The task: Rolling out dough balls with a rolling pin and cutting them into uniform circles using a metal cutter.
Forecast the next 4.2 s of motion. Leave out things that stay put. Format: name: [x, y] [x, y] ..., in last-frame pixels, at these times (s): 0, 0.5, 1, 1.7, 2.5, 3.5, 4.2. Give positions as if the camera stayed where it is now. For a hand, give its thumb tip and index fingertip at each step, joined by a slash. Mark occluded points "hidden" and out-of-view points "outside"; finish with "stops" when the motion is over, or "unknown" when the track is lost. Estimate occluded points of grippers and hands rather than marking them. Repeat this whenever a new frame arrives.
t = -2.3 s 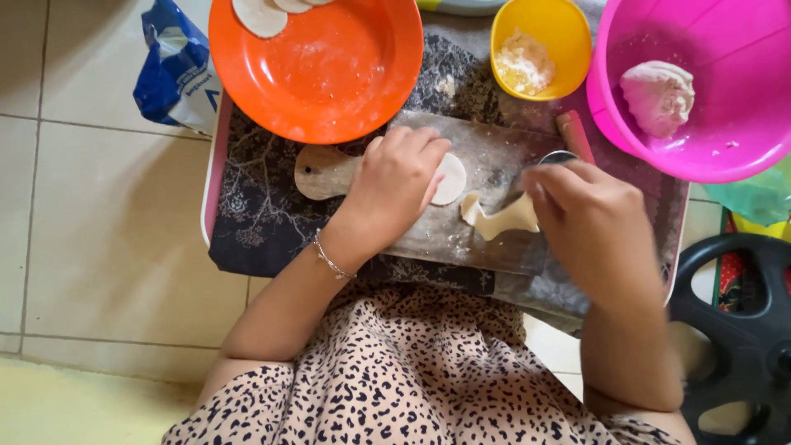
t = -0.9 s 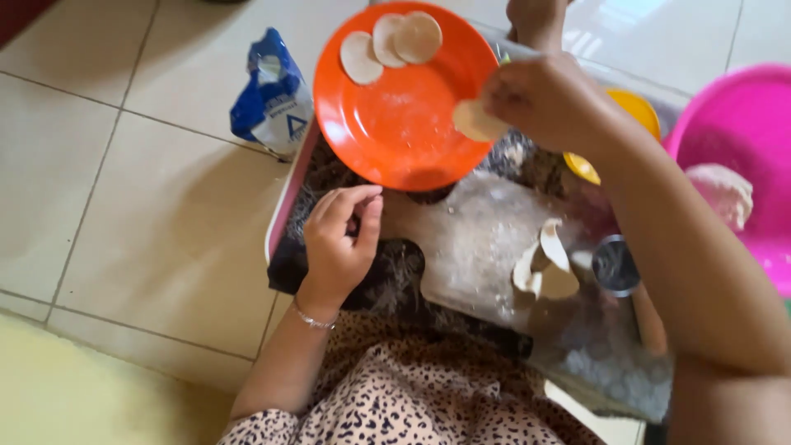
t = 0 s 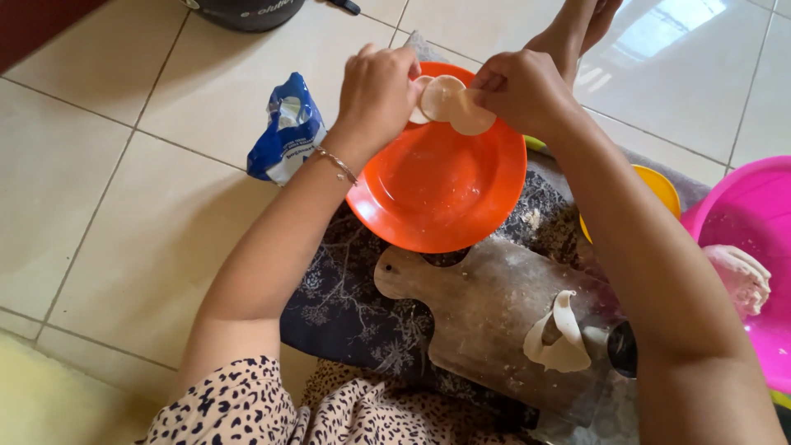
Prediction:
round dough circle: [441, 98] [441, 98] [443, 93] [444, 93] [448, 83] [426, 81] [422, 84]
round dough circle: [420, 88] [415, 88] [419, 79] [419, 79] [419, 79] [402, 96] [404, 107]
round dough circle: [418, 115] [418, 115] [394, 109] [393, 109] [378, 95] [378, 91] hidden
left hand: [421, 84]/[413, 82] [411, 73]/[410, 70] [386, 94]/[383, 90] [387, 96]/[388, 93] [367, 77]/[363, 78] [399, 79]/[384, 59] [399, 94]/[401, 66]
right hand: [486, 97]/[481, 91] [488, 93]/[486, 87] [462, 82]/[458, 72] [465, 82]/[463, 70] [471, 73]/[452, 49] [435, 65]/[429, 59] [433, 72]/[427, 56]

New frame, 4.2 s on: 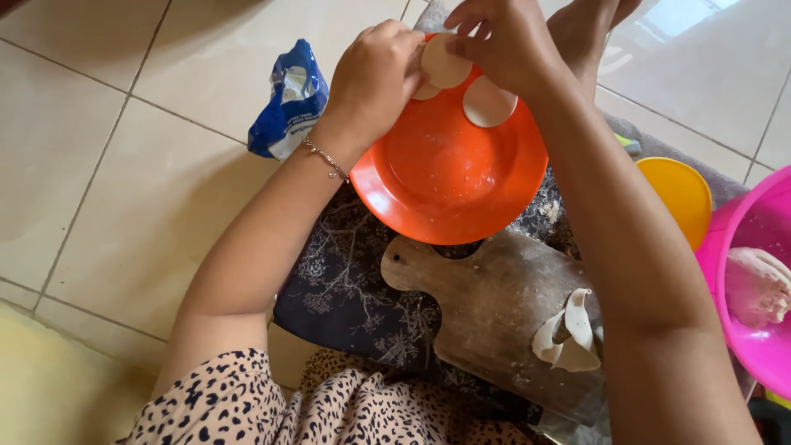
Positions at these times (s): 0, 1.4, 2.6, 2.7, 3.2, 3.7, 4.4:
round dough circle: [489, 103] [486, 97] [473, 76] [473, 75] [471, 72] [473, 82] [473, 82]
round dough circle: [425, 87] [412, 59] [413, 75] stops
round dough circle: hidden [380, 70] [387, 86] stops
small piece of scrap dough: [567, 335] [567, 335] [567, 335] [567, 335] [567, 335] [567, 335] [553, 351]
left hand: [420, 72]/[424, 39] [466, 155]/[449, 60] [472, 189]/[452, 101] [477, 193]/[456, 105] [485, 197]/[460, 111] [565, 354]/[605, 282] [538, 378]/[570, 347]
right hand: [458, 48]/[452, 28] [503, 82]/[508, 58] [488, 57]/[484, 47] [485, 57]/[484, 45] [488, 48]/[486, 42] [692, 143]/[740, 155] [752, 298]/[778, 253]

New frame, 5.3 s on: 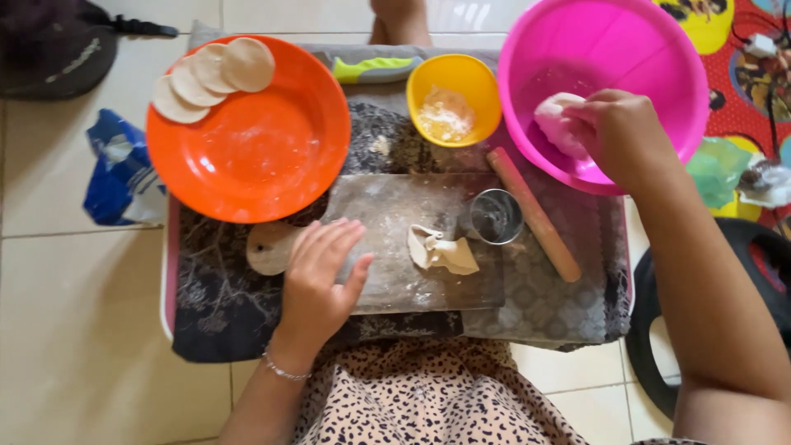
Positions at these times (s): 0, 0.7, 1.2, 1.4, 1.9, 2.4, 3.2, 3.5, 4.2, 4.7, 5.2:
small piece of scrap dough: [441, 251] [441, 251] [441, 251] [441, 251] [430, 260] [450, 265] [388, 230] [436, 253] [487, 222] [532, 229] [477, 226]
round metal cutter: [494, 216] [494, 216] [494, 216] [494, 216] [494, 216] [494, 216] [376, 137] [372, 142] stops
left hand: [370, 257]/[361, 228] [358, 234]/[347, 211] [352, 231]/[339, 208] [355, 233]/[345, 210] [423, 278]/[416, 245] [450, 281]/[444, 246] [377, 246]/[379, 223] [416, 258]/[412, 241] [412, 264]/[372, 207] [492, 304]/[490, 249] [392, 237]/[392, 215]
right hand: [573, 128]/[566, 109] [577, 128]/[580, 121] [597, 120]/[595, 102] [619, 105]/[612, 94] [434, 270]/[433, 267] [485, 274]/[493, 254] [383, 168]/[391, 164] [457, 183]/[417, 178] [507, 174]/[481, 158] [532, 202]/[528, 206] [475, 188]/[467, 211]

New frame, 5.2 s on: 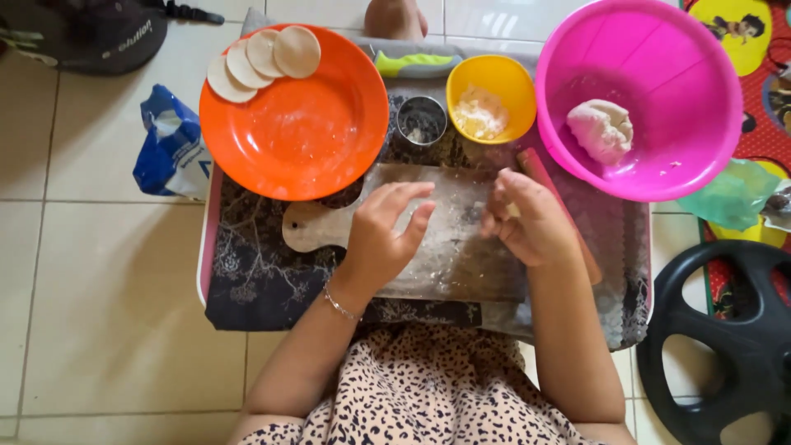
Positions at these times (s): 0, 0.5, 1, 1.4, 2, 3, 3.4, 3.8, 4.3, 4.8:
small piece of scrap dough: [508, 210] [453, 208] [423, 212] hidden hidden [482, 196] [477, 190] [471, 184] [487, 191] [502, 198]
left hand: [434, 208]/[434, 188] [427, 175]/[454, 178] [411, 168]/[443, 177] [369, 162]/[395, 209] [407, 187]/[472, 211] [369, 162]/[416, 164] [361, 163]/[413, 164] stops
right hand: [511, 171]/[501, 194] [450, 222]/[448, 185] [423, 219]/[433, 204] [485, 209]/[478, 193] [465, 209]/[459, 198] [476, 176]/[462, 171] [543, 143]/[519, 202] [483, 168]/[451, 161] [535, 145]/[515, 208] [543, 145]/[501, 207]

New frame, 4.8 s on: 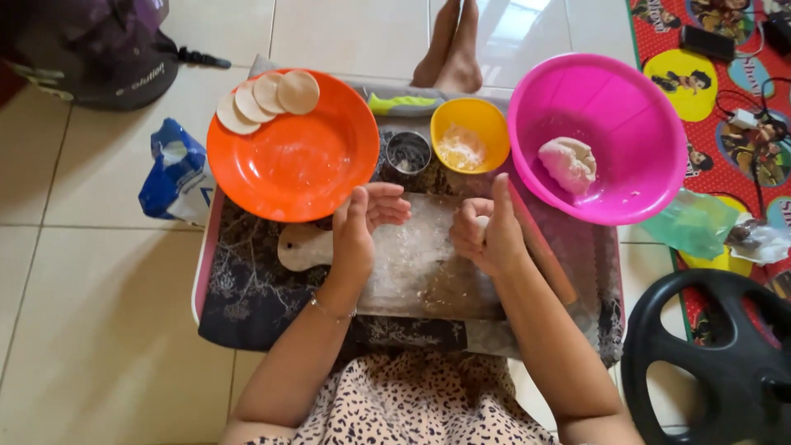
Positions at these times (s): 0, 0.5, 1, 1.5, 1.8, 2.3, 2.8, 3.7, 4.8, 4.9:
small piece of scrap dough: [482, 222] [443, 222] [459, 218] [477, 214] [481, 212] [488, 219] [460, 222] hidden hidden [488, 214]
left hand: [352, 187]/[397, 191] [352, 186]/[393, 188] [359, 182]/[400, 189] [352, 182]/[392, 187] [354, 180]/[391, 187] [356, 173]/[378, 182] [351, 171]/[375, 181] [343, 170]/[373, 180] stops
right hand: [514, 176]/[480, 230] [444, 219]/[431, 203] [512, 175]/[495, 232] [478, 179]/[461, 208] [504, 171]/[481, 227] [511, 176]/[494, 227] [463, 209]/[450, 202] [483, 191]/[477, 203] [476, 197]/[472, 194] [487, 187]/[480, 206]

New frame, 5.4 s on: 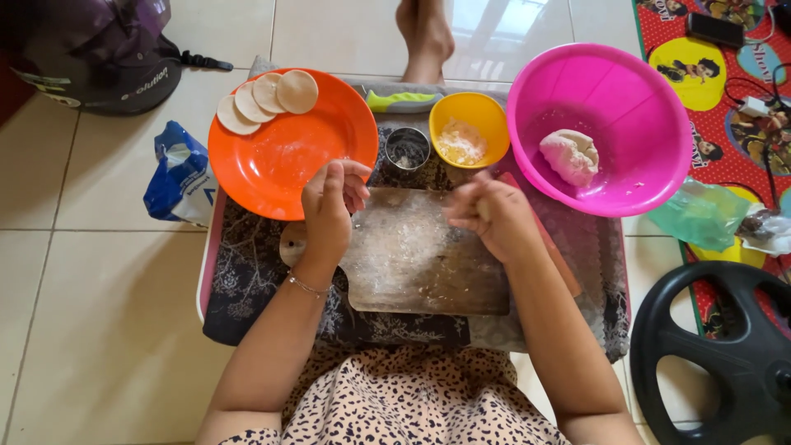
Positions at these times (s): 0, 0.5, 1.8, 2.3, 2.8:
small piece of scrap dough: hidden hidden [478, 215] [470, 219] [468, 201]
left hand: [335, 165]/[367, 173] [336, 167]/[368, 178] [362, 177]/[382, 182] stops
right hand: [484, 176]/[474, 197] [527, 163]/[497, 216] [478, 176]/[468, 224] [462, 200]/[461, 195] [462, 195]/[452, 184]

